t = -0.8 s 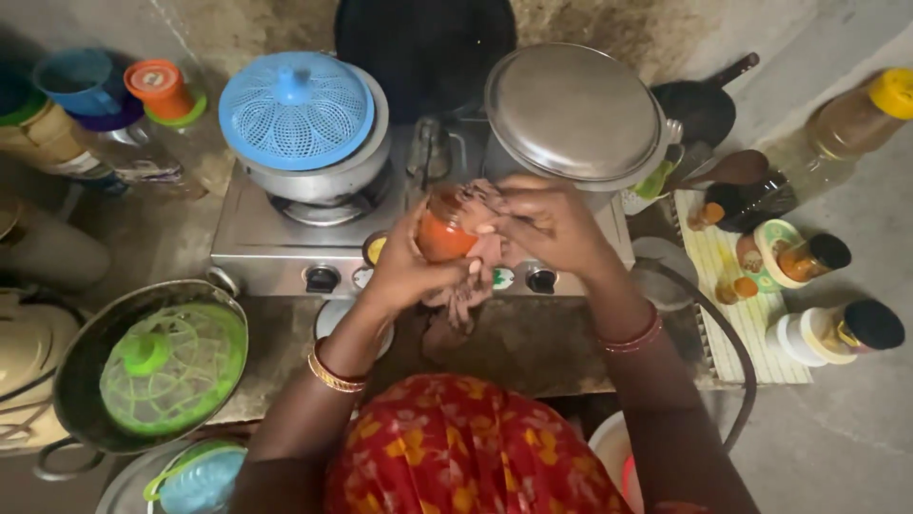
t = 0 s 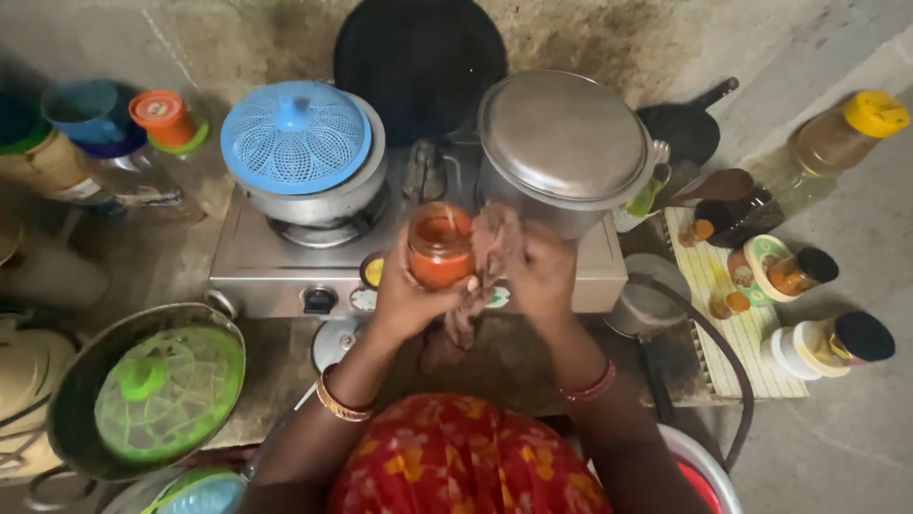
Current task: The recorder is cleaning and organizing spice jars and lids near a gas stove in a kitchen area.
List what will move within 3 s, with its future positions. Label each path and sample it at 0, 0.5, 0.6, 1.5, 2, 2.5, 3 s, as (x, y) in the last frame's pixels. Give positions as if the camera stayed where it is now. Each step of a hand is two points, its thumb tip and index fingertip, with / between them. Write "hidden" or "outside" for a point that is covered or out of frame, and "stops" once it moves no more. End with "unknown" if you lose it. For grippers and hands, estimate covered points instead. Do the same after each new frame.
pinkish-brown cleaning cloth: (486, 264) (497, 246) (489, 253) (474, 285) (478, 274) (474, 285) (469, 294)
left hand: (469, 280)/(434, 207) (469, 279)/(455, 212) (471, 279)/(462, 213) (470, 274)/(443, 206) (456, 291)/(447, 225) stops
right hand: (503, 241)/(501, 240) (495, 225)/(521, 181) (492, 226)/(496, 218) (489, 239)/(481, 230) (488, 232)/(483, 215) (483, 261)/(473, 239) (475, 274)/(470, 253)

